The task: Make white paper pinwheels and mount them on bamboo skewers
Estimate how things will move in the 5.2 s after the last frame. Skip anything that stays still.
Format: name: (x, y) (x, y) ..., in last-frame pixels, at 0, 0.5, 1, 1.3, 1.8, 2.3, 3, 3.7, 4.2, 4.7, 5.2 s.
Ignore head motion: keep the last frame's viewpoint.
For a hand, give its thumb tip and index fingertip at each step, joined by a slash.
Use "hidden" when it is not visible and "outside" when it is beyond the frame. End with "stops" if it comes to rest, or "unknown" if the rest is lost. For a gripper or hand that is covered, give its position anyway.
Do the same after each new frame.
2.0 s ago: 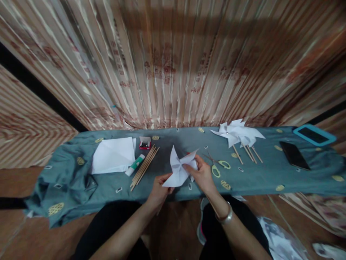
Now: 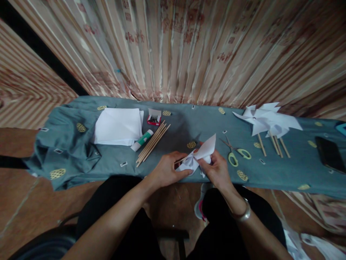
white paper pinwheel: (197, 156) (193, 154) (193, 154) (194, 156) (193, 157) (192, 158) (193, 159) (190, 161) (189, 158) (189, 164) (185, 170)
bamboo skewer: (179, 161) (154, 168) (153, 167) (153, 169) (153, 169) (153, 170) (153, 172) (176, 165) (176, 169) (177, 175) (171, 191)
left hand: (192, 172)/(192, 163) (190, 156)/(189, 155) (189, 155)/(186, 156) (189, 156)/(185, 160) (188, 156)/(185, 159) (189, 157)/(184, 161) (189, 158)/(184, 163) (188, 169)/(187, 165) (186, 165)/(185, 163) (192, 182)/(190, 170) (175, 194)/(175, 197)
right hand: (196, 157)/(198, 146) (194, 155)/(197, 145) (193, 157)/(194, 149) (192, 158)/(192, 154) (191, 159)/(191, 155) (192, 159)/(191, 153) (191, 160)/(190, 155) (192, 162)/(190, 157) (191, 159)/(187, 155) (190, 165)/(187, 160) (187, 170)/(186, 168)

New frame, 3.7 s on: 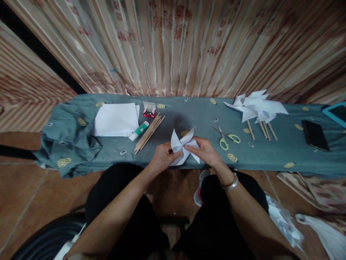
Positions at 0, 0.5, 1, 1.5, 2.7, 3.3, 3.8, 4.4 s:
white paper pinwheel: (183, 147) (182, 144) (181, 148) (178, 154) stops
bamboo skewer: (170, 151) (171, 154) (171, 158) (166, 172) (170, 184) (171, 184) (173, 185) (175, 184)
left hand: (181, 153)/(181, 151) (180, 150)/(179, 149) (184, 161)/(183, 154) (169, 173)/(170, 178) (176, 174)/(175, 176) (177, 172)/(176, 180) (177, 172)/(178, 182) (179, 171)/(181, 183)
right hand: (184, 147)/(183, 144) (182, 144)/(180, 141) (182, 148)/(181, 146) (180, 153)/(179, 153) (178, 152)/(177, 149) stops

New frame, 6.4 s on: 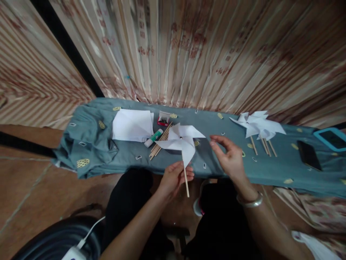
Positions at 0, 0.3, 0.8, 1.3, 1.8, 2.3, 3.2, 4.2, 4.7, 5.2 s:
white paper pinwheel: (182, 139) (184, 111) (194, 112) (195, 110) (201, 116) (204, 119) (204, 119) (198, 114) (199, 112) (208, 119)
bamboo skewer: (185, 174) (191, 146) (195, 143) (194, 138) (196, 145) (198, 146) (197, 145) (196, 138) (196, 137) (201, 143)
left hand: (189, 162)/(190, 166) (195, 135)/(193, 137) (200, 135)/(199, 136) (199, 140)/(196, 137) (201, 146)/(198, 144) (201, 148)/(199, 145) (200, 149)/(199, 145) (198, 143)/(197, 141) (200, 146)/(198, 142) (203, 152)/(201, 148)
right hand: (211, 143)/(210, 138) (198, 147)/(194, 152) (194, 150)/(192, 151) (193, 145)/(191, 146) (228, 131)/(225, 128) (225, 131)/(221, 131) (222, 132)/(219, 133) (194, 153)/(193, 153) (201, 147)/(198, 148) (219, 134)/(217, 131)

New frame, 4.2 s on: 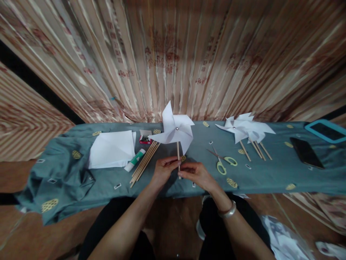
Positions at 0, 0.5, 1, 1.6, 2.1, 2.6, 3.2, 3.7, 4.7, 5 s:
white paper pinwheel: (177, 129) (178, 128) (188, 133) (188, 133) (191, 136) stops
bamboo skewer: (178, 155) (179, 155) (185, 160) (185, 164) (186, 167) (187, 164) (186, 161) (186, 162) (187, 165) (187, 162)
left hand: (181, 162)/(181, 158) (183, 164)/(182, 160) (188, 170)/(187, 166) (188, 170)/(187, 165) (189, 173)/(188, 169) stops
right hand: (178, 174)/(177, 173) (184, 166)/(183, 166) (200, 149)/(200, 145) (194, 152)/(194, 150) (215, 142)/(216, 139) (211, 145)/(211, 140) (205, 149)/(205, 144) (199, 151)/(198, 147) (210, 147)/(213, 141) (206, 149)/(208, 144)

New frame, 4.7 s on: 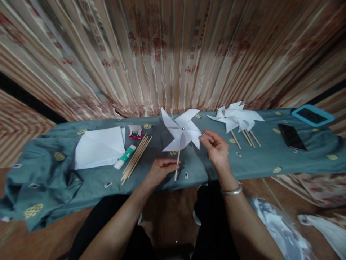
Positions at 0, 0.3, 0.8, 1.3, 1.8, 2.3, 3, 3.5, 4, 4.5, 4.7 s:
right hand: (200, 138)/(203, 132) (196, 141)/(199, 136) (189, 144)/(191, 140) (183, 146)/(184, 141) (185, 145)/(186, 140) (186, 145)/(188, 140) (185, 145)/(188, 140) (185, 146)/(187, 140) (181, 147)/(180, 143) (201, 137)/(204, 128) (200, 137)/(203, 131)

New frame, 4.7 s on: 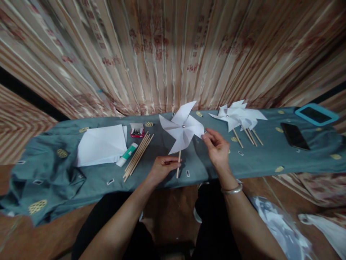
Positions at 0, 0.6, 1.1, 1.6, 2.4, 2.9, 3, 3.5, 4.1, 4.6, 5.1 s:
white paper pinwheel: (183, 127) (178, 123) (179, 123) (179, 124) (183, 126) (179, 124) (179, 123) (178, 122) (178, 123) (183, 126) (188, 129)
bamboo skewer: (180, 157) (178, 151) (178, 155) (178, 155) (180, 156) (178, 152) (178, 152) (178, 149) (178, 151) (180, 158) (182, 160)
right hand: (203, 136)/(205, 130) (190, 144)/(190, 140) (182, 148)/(181, 147) (203, 139)/(202, 138) (203, 136)/(204, 134) (193, 140)/(194, 139) (192, 141)/(193, 141) (187, 145)/(187, 142) (179, 147)/(181, 145) (205, 134)/(207, 132) (206, 135)/(211, 129)

